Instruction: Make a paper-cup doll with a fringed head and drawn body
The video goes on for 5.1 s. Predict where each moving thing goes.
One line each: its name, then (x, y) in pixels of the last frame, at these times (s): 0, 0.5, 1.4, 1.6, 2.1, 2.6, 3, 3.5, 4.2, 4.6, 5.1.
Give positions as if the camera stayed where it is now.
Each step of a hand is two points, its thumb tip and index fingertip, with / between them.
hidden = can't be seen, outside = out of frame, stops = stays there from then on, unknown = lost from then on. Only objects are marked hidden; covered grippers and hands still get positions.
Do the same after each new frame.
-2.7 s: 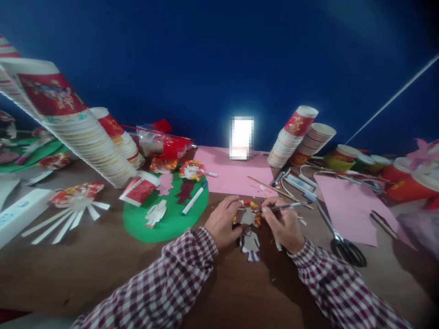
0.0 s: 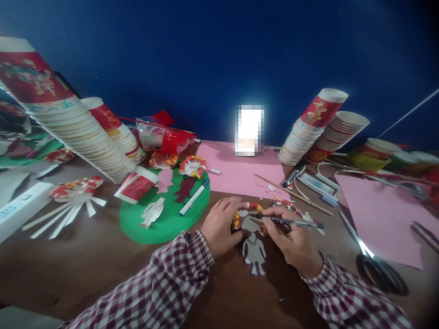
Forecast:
black gel pen: (287, 221) (290, 219) (285, 218) (287, 218) (296, 218) (312, 216) (311, 220) (312, 231) (312, 213) stops
white marker with purple tip: (286, 249) (286, 249) (286, 249) (286, 249) (286, 249) (286, 249) (286, 249) (286, 249) (286, 249) (285, 237) (303, 249)
right hand: (266, 219)/(264, 216) (269, 217)/(270, 218) (268, 216)/(266, 215) (270, 216)/(270, 216) (278, 214)/(272, 206) (300, 205)/(290, 194) (324, 226)/(302, 202) (323, 232)/(299, 210) (311, 230)/(292, 212) (280, 227)/(277, 226) (296, 232)/(287, 225)

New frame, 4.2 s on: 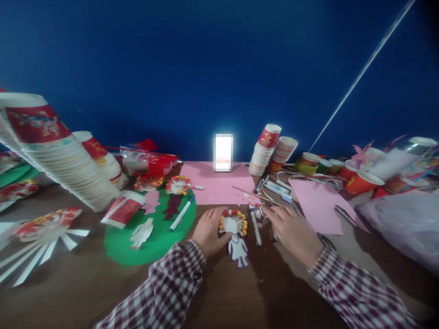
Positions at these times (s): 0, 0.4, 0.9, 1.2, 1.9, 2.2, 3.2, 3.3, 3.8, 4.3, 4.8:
black gel pen: (273, 228) (273, 228) (273, 228) (273, 228) (273, 228) (273, 228) (273, 228) (273, 228) (273, 228) (273, 228) (272, 220)
white marker with purple tip: (255, 226) (255, 225) (263, 227) (275, 214) (256, 208) (269, 205) (262, 222) (272, 225) (288, 221) (292, 228) (285, 218)
left hand: (228, 232)/(228, 210) (229, 232)/(229, 210) (230, 233)/(229, 210) (230, 233)/(228, 209) (229, 233)/(226, 208) (226, 224)/(225, 207) (230, 223)/(224, 209) (233, 229)/(226, 206) (230, 231)/(226, 206) (232, 230)/(229, 207) (221, 224)/(230, 220)
right hand: (275, 222)/(261, 211) (254, 224)/(253, 224) (264, 223)/(257, 219) (266, 215)/(264, 214) (248, 211)/(247, 215) (261, 206)/(257, 210) (259, 225)/(247, 214) (272, 224)/(259, 213) (292, 221)/(279, 213) (301, 226)/(281, 217) (279, 219)/(268, 220)

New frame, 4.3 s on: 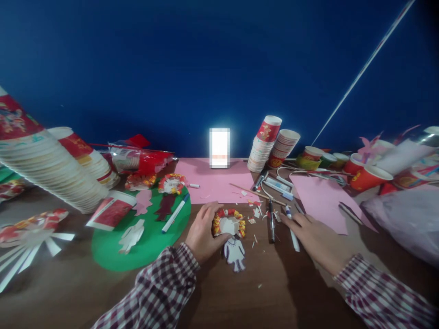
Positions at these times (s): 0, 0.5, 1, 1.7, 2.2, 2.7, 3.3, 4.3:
black gel pen: (271, 222) (272, 220) (273, 220) (258, 222) (255, 225) (260, 249) (263, 216) (261, 220)
white marker with purple tip: (293, 232) (286, 223) stops
left hand: (228, 231)/(225, 207) (216, 226)/(226, 222) (228, 243)/(229, 223) (227, 242)/(231, 237) (229, 236)/(233, 235) (225, 242)/(229, 241) (231, 239)/(235, 238) (227, 240)/(229, 213)
right hand: (303, 226)/(282, 216) (279, 220)/(268, 220) (274, 220)/(272, 219) (254, 211)/(257, 220) (249, 223)/(247, 225) (254, 247)/(253, 252) (261, 205)/(260, 211) (244, 218)/(246, 223)

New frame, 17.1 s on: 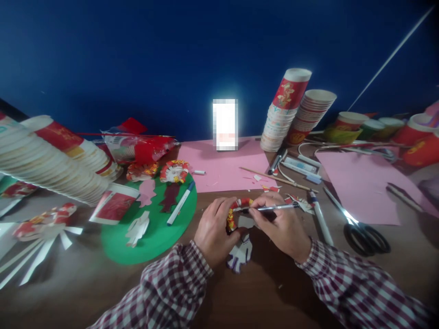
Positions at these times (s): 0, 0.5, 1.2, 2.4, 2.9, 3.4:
black gel pen: (270, 208) (270, 208) (269, 208) (271, 207) (273, 207) (283, 203)
right hand: (253, 209)/(253, 211) (253, 209)/(252, 210) (253, 208)/(252, 211) (256, 207)/(255, 213) (257, 209)/(257, 214) (264, 203)/(264, 208)

